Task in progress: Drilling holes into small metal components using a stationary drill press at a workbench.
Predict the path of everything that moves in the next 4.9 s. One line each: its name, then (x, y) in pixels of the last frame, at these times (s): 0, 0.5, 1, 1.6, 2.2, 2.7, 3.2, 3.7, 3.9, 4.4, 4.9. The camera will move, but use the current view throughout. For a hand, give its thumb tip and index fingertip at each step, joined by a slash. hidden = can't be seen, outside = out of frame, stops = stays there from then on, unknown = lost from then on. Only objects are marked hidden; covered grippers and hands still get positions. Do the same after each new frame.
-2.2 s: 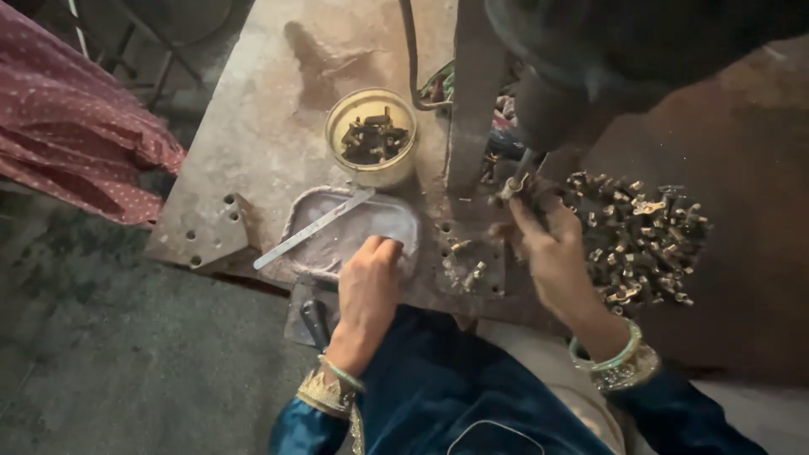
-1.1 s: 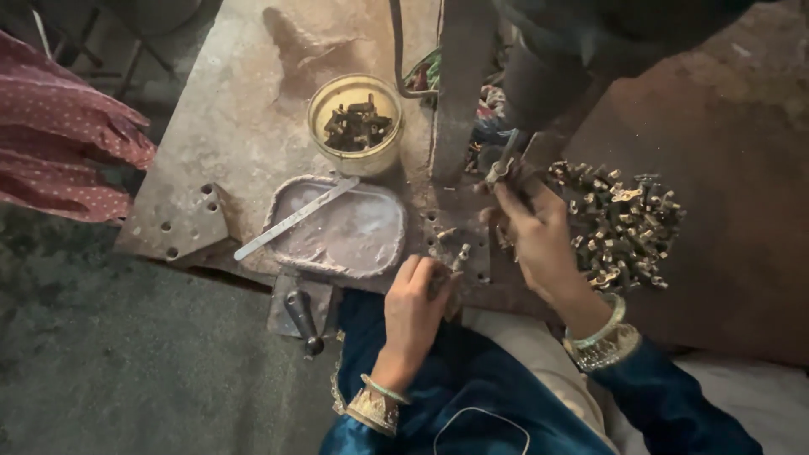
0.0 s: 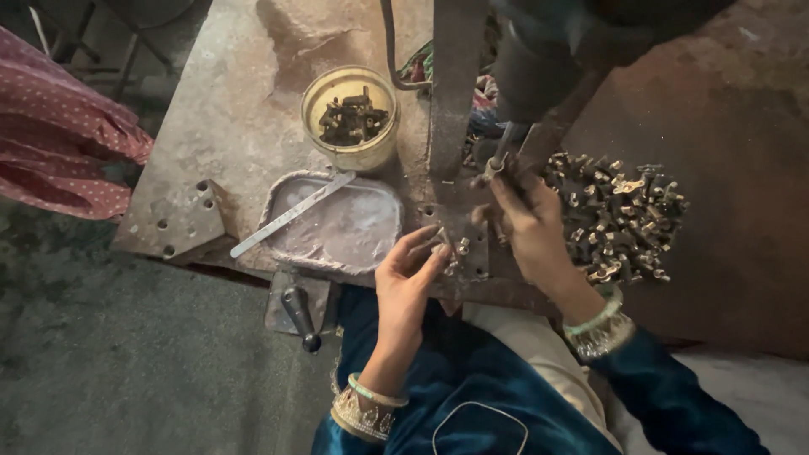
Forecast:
small brass valve body: (494, 167) (491, 168) (485, 173) (365, 124) hidden hidden hidden hidden hidden hidden hidden
small brass valve body: (446, 243) (446, 251) hidden hidden (496, 161) (462, 169) (473, 171) (478, 170) (477, 168) (483, 166) (487, 167)
small brass valve body: hidden hidden hidden hidden hidden hidden (495, 299) (467, 250) (465, 248) (460, 243) (460, 243)
left hand: (445, 252)/(438, 228) (446, 265)/(435, 235) (467, 209)/(486, 170) (378, 174)/(366, 143) (480, 183)/(455, 152) (533, 265)/(538, 248) (506, 307)/(510, 290) (467, 292)/(488, 249) (457, 264)/(457, 242) (414, 252)/(422, 239) (371, 238)/(371, 227)
right hand: (498, 180)/(487, 167) (495, 184)/(484, 171) (491, 213)/(482, 190) (490, 284)/(461, 250) (493, 186)/(486, 174) (470, 205)/(464, 178) (485, 184)/(466, 168) (486, 181)/(468, 169) (486, 181)/(470, 166) (489, 182)/(478, 168) (490, 184)/(479, 172)

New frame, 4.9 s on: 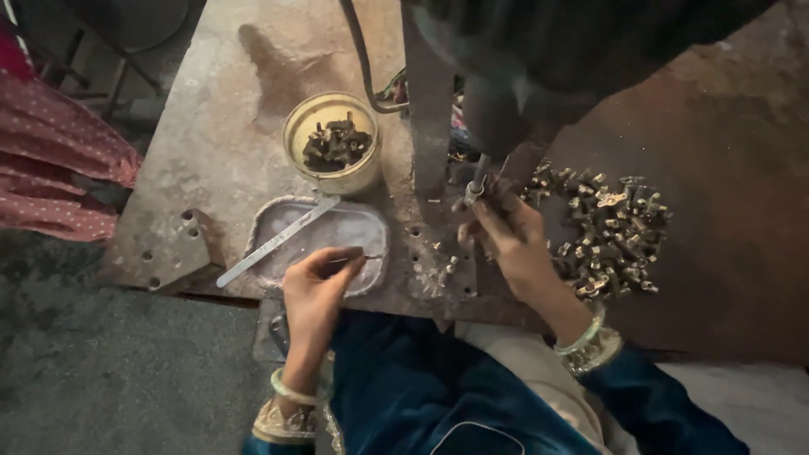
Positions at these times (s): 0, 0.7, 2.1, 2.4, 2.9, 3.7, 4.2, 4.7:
small brass valve body: (474, 192) (471, 190) (473, 193) (470, 190) (430, 244) hidden hidden hidden
small brass valve body: (450, 268) (450, 268) (429, 271) hidden hidden hidden (467, 262) (469, 199)
small tapered metal pin: (362, 258) (432, 294) hidden hidden hidden hidden hidden hidden
left hand: (363, 264)/(362, 253) (442, 297)/(435, 284) (424, 278)/(413, 252) (447, 231)/(446, 199) (420, 257)/(415, 233) (435, 254)/(436, 225) (468, 277)/(455, 260) (465, 213)/(459, 185)
right hand: (478, 208)/(467, 197) (474, 206)/(465, 193) (476, 209)/(464, 201) (473, 224)/(463, 206) (476, 291)/(460, 270) (474, 238)/(471, 220) (485, 284)/(479, 252) (473, 215)/(469, 196)

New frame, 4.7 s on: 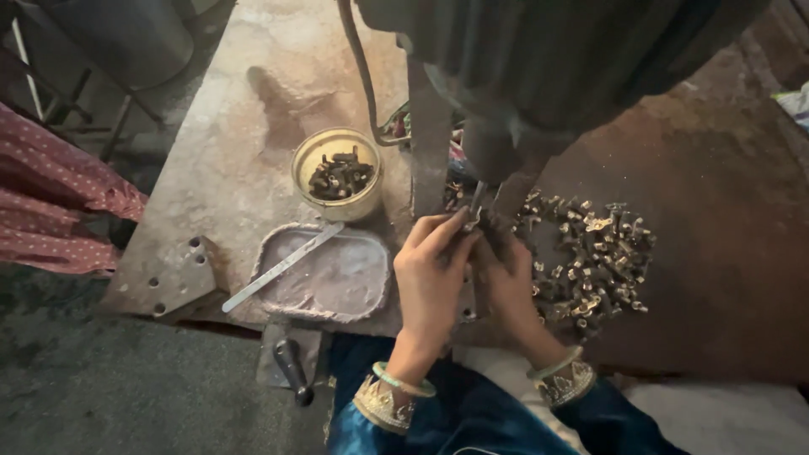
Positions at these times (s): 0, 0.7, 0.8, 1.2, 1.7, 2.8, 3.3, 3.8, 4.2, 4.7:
small brass valve body: (473, 219) (448, 222) (452, 221) (461, 215) (465, 214) (462, 213) (463, 214) (472, 208) stops
small brass valve body: hidden hidden hidden (516, 337) (472, 291) hidden (440, 303) stops
small tapered metal pin: hidden hidden hidden hidden hidden hidden hidden hidden (386, 298) (427, 320)
left hand: (470, 232)/(463, 206) (550, 244)/(562, 228) (555, 245)/(567, 232) (503, 324)/(512, 314) (454, 324)/(472, 283) (444, 316)/(441, 280) (501, 325)/(505, 306) (370, 287)/(373, 276) (384, 313)/(383, 301) (433, 322)/(430, 308)
right hand: (475, 234)/(471, 216) (458, 239)/(455, 223) (458, 239)/(450, 220) (474, 228)/(455, 201) (476, 225)/(459, 205) (475, 224)/(457, 205) (473, 226)/(460, 206) (479, 229)/(470, 218) (477, 228)/(471, 224) (473, 227)/(465, 214)

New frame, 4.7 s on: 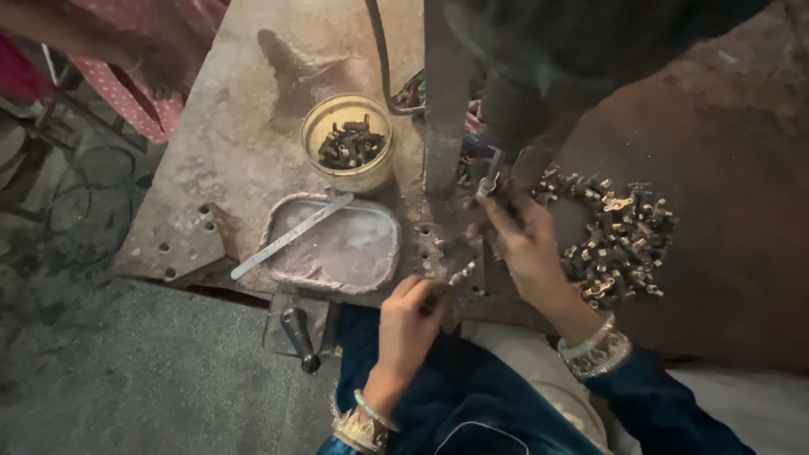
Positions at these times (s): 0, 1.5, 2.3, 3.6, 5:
small brass valve body: (487, 186) (492, 183) (486, 184) (444, 237) hidden
small brass valve body: (463, 272) (463, 272) (471, 255) hidden (487, 188)
left hand: (442, 297)/(440, 284) (376, 151)/(375, 141) (454, 270)/(442, 248) (434, 256)/(435, 239) (501, 240)/(501, 236)
right hand: (488, 203)/(480, 191) (498, 198)/(486, 188) (488, 198)/(479, 187) (497, 282)/(482, 262) (489, 206)/(472, 196)

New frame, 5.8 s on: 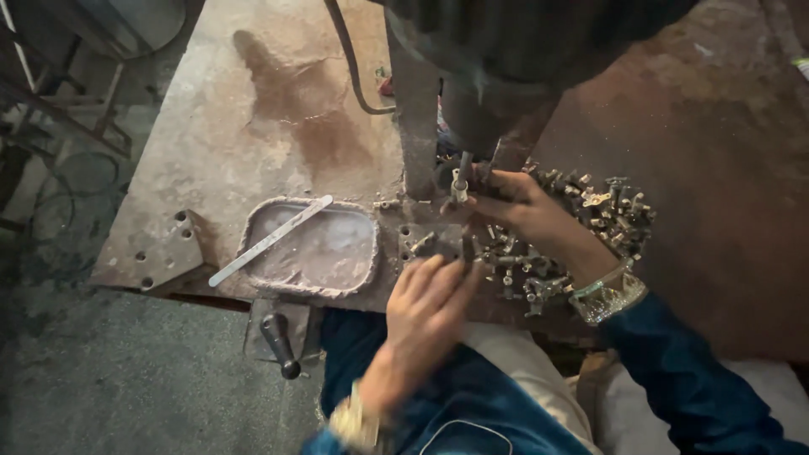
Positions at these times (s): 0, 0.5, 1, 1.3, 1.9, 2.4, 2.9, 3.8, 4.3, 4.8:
small brass valve body: (459, 190) (457, 190) (467, 186) (466, 189) (463, 187) (465, 184) (464, 191) (463, 196) (450, 237) (388, 197)
small brass valve body: hidden (457, 255) (439, 261) (439, 261) (439, 261) (439, 261) (432, 244) (417, 206) (436, 196) (454, 187)
small tapered metal pin: hidden hidden (363, 273) (382, 278) (416, 287) (434, 281) hidden hidden hidden hidden
left hand: (460, 292)/(471, 261) (464, 283)/(466, 266) (381, 264)/(384, 248) (360, 261)/(366, 252) (411, 297)/(407, 288) (436, 298)/(436, 280) (429, 254)/(430, 233) (420, 231)/(403, 193) (432, 251)/(430, 229) (437, 243)/(433, 223)
right hand: (469, 199)/(449, 186) (468, 201)/(451, 189) (471, 200)/(461, 189) (469, 203)/(458, 190) (466, 206)/(455, 194) (468, 202)/(461, 193) (469, 202)/(459, 193) (471, 212)/(460, 198) (469, 274)/(461, 252) (465, 257)/(467, 234)

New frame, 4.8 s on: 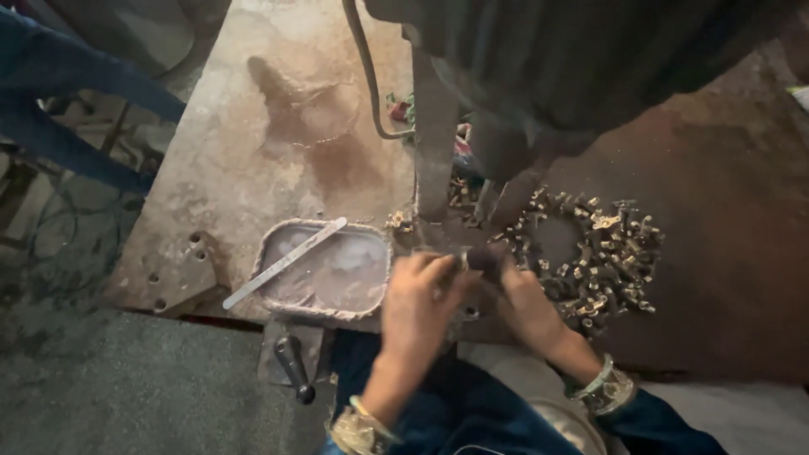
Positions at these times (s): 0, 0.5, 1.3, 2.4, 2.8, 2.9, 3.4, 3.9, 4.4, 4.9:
small brass valve body: (471, 216) (486, 207) (467, 220) (477, 213) (475, 212) (476, 214) (474, 215) (482, 212) stops
small brass valve body: hidden hidden (502, 331) (456, 293) (456, 293) (456, 293) (456, 293) (456, 293) (456, 293) hidden
small tapered metal pin: hidden hidden hidden hidden hidden hidden hidden (377, 282) (434, 309) hidden
left hand: (453, 270)/(448, 249) (474, 232)/(464, 207) (501, 322)/(497, 318) (503, 316)/(504, 294) (506, 335)/(506, 311) (510, 337)/(509, 320) (378, 292)/(379, 277) (371, 291)/(372, 279) (434, 322)/(429, 312) (441, 281)/(443, 263)
right hand: (479, 281)/(479, 258) (483, 231)/(477, 218) (479, 234)/(463, 211) (484, 230)/(474, 211) stops

